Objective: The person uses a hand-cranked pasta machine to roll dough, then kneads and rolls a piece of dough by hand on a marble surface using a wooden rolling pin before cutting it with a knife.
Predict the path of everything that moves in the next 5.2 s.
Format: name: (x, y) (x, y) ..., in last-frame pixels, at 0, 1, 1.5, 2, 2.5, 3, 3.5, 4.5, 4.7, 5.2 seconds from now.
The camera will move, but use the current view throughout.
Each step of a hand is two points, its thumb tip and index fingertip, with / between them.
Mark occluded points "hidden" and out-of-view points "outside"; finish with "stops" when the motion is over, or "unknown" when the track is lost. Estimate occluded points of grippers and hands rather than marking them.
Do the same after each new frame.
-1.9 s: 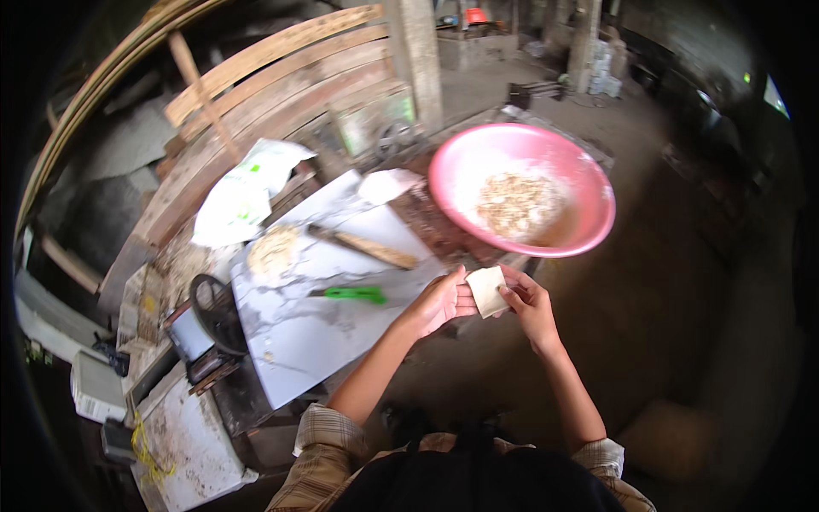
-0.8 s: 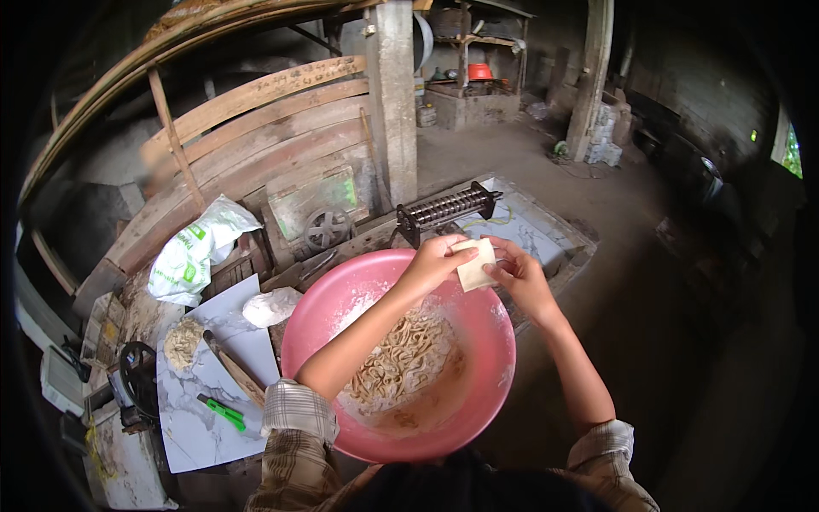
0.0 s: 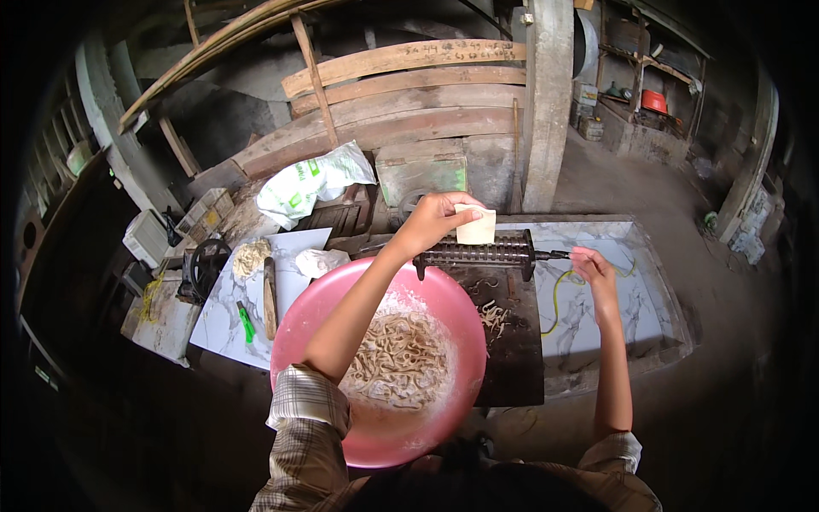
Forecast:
bunch of noodle strips: hidden hidden hidden hidden hidden hidden (476, 276) (403, 321) (387, 331) (379, 324)
metal crank handle of noodle cutter: (566, 255) (571, 295) (588, 232) (556, 252) (568, 302) (589, 220) (558, 275) (588, 314) stops
left hand: (480, 214)/(483, 212) (482, 218)/(485, 212) (463, 261)/(470, 267) (450, 267)/(468, 258) (445, 250)/(460, 237) (450, 245)/(468, 236) (451, 256)/(467, 246) (391, 297)/(405, 302) (381, 321)/(379, 312) (372, 328)/(369, 317)
right hand: (586, 259)/(576, 249) (571, 321)/(579, 315) (604, 200)/(607, 206) (558, 238)/(557, 239) (574, 319)/(581, 319) (610, 193)/(613, 201) (560, 285)/(562, 281) (433, 325)/(422, 329) (402, 325)/(396, 326) (396, 312)/(398, 312)

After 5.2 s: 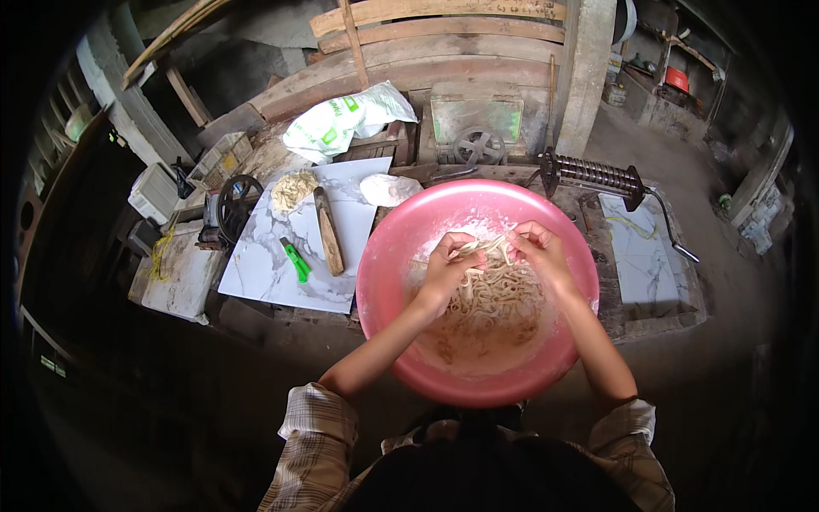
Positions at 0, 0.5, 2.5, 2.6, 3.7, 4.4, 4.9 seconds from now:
bunch of noodle strips: (488, 248) (480, 246) (482, 295) (476, 303) hidden hidden hidden
left hand: (481, 253)/(473, 242) (472, 235)/(474, 233) (471, 306)/(480, 281) (473, 314)/(486, 293) (369, 487)/(366, 487) (309, 388)/(311, 386) (242, 252)/(247, 256)
right hand: (510, 235)/(508, 236) (497, 251)/(500, 241) (507, 292)/(491, 287) (507, 307)/(491, 307) (523, 436)/(520, 439) (399, 391)/(400, 392) (285, 227)/(287, 225)

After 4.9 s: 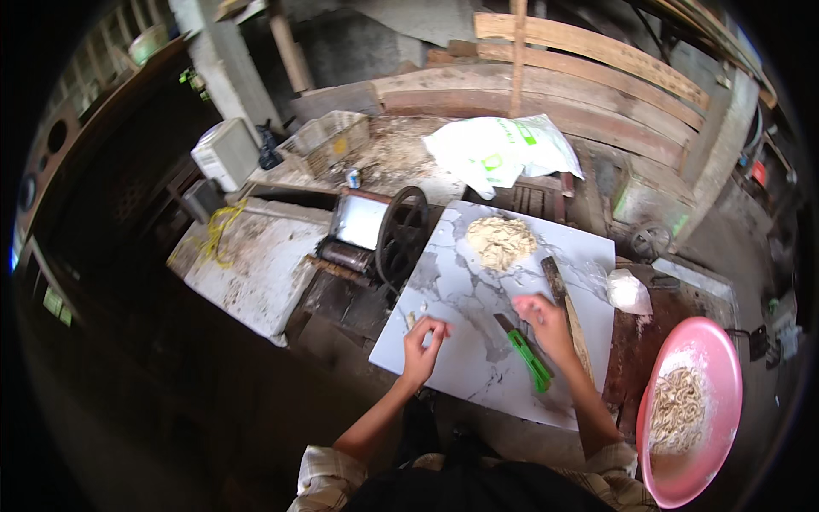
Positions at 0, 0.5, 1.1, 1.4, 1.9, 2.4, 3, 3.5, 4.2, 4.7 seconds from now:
small dough ball: hidden hidden hidden hidden hidden hidden hidden (552, 252) (557, 272) (540, 272)
left hand: (443, 325)/(447, 330) (529, 252)/(521, 226) (527, 259)/(528, 234) (528, 247)/(534, 234) (524, 246)/(531, 231) (526, 263)/(537, 233) (524, 268)/(538, 242) (521, 269)/(535, 244) (534, 261)/(527, 219) (537, 254)/(556, 260)
right hand: (522, 310)/(517, 303) (522, 267)/(540, 248) (524, 270)/(540, 253) (522, 266)/(535, 244) (525, 258)/(533, 244) (532, 257)/(541, 247) (527, 259)/(539, 252) (548, 255)/(554, 249) (570, 251)/(558, 262) (540, 275)/(541, 261)

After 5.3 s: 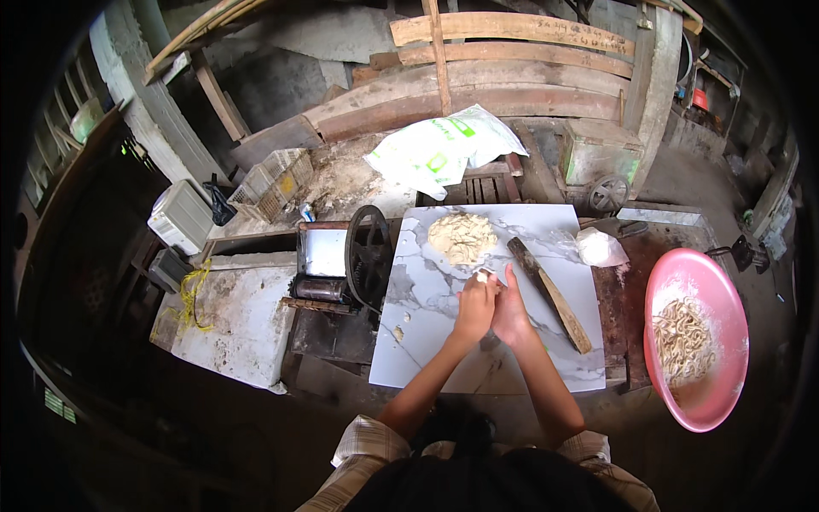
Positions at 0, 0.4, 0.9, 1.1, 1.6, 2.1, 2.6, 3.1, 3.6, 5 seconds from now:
small dough ball: (482, 278) (480, 290) (477, 307) hidden hidden hidden hidden hidden hidden hidden
left hand: (490, 275)/(493, 280) (489, 314)/(482, 272) (440, 278)/(439, 266) (457, 276)/(468, 267) (431, 294)/(440, 326) (472, 286)/(475, 276) (455, 264)/(466, 249) (482, 291)/(476, 269) (445, 274)/(463, 256) (496, 301)/(500, 280)
right hand: (513, 262)/(480, 269) (497, 270)/(475, 276) (484, 273)/(476, 273) (474, 284)/(484, 268) (480, 305)/(481, 292) (491, 290)/(485, 286) (504, 279)/(490, 299) (491, 284)/(499, 262) (453, 290)/(439, 263) (511, 289)/(528, 264)

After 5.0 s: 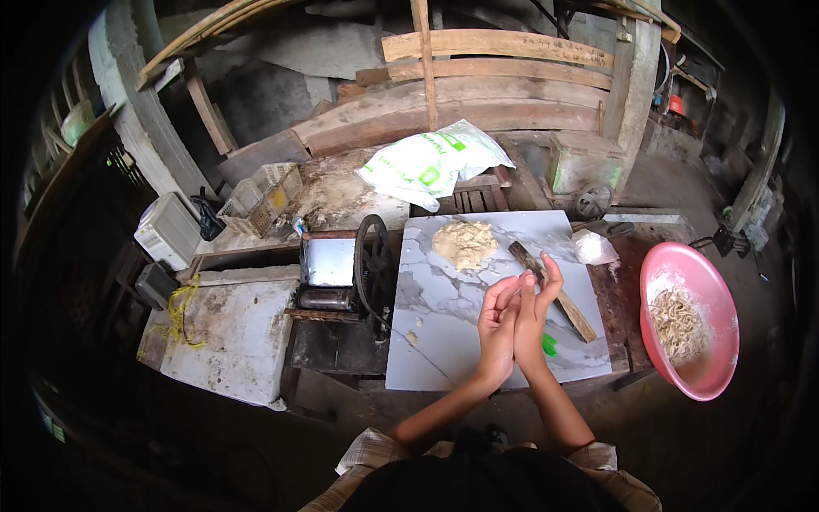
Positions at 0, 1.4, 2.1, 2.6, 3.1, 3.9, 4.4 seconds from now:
small dough ball: hidden hidden hidden (510, 312) (498, 297) hidden hidden
left hand: (514, 294)/(514, 276) (470, 295)/(477, 269) (485, 275)/(487, 250) (474, 280)/(459, 251) (484, 289)/(482, 269) (475, 358)/(474, 327) (473, 352)/(469, 322)
right hand: (526, 283)/(538, 260) (490, 283)/(482, 254) (508, 313)/(497, 283) (496, 300)/(489, 286) (510, 280)/(490, 275) (486, 347)/(482, 319) (481, 345)/(477, 318)

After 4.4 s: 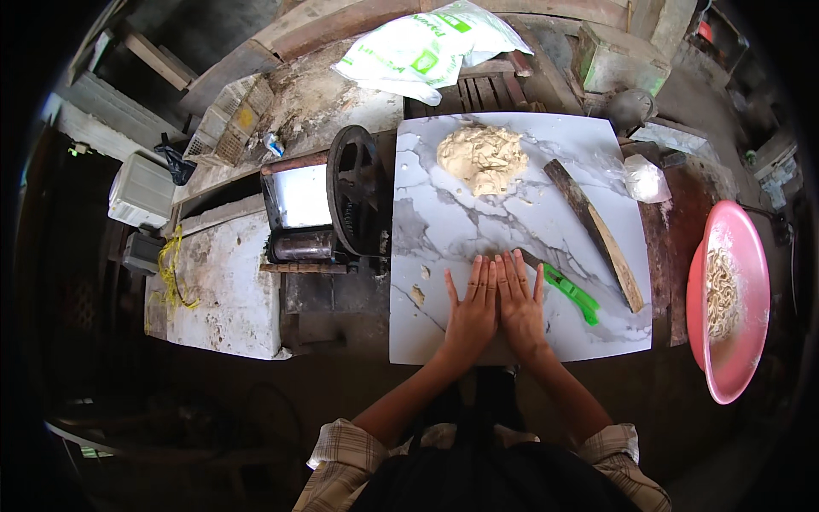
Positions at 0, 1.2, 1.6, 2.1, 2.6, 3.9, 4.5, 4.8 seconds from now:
small dough ball: hidden (483, 267) (483, 267) (483, 267) hidden (498, 272) stops
green utility knife: (566, 287) (625, 229) (631, 240) stops
wooden rolling pin: (596, 234) (596, 234) (597, 219) (546, 261) (537, 265) (530, 258) (533, 257) (532, 282)
left hand: (494, 304)/(490, 266) (614, 237)/(622, 216) (577, 243)/(580, 216) (428, 302)/(419, 286) (471, 209)/(438, 192) (475, 202)/(450, 174) (477, 209)/(447, 181) (476, 250)/(454, 217)
right hand: (503, 295)/(500, 260) (620, 235)/(626, 219) (576, 228)/(590, 201) (524, 259)/(521, 228) (506, 237)/(517, 226) (514, 216)/(534, 195) (516, 221)/(536, 200) (520, 263)/(531, 237)

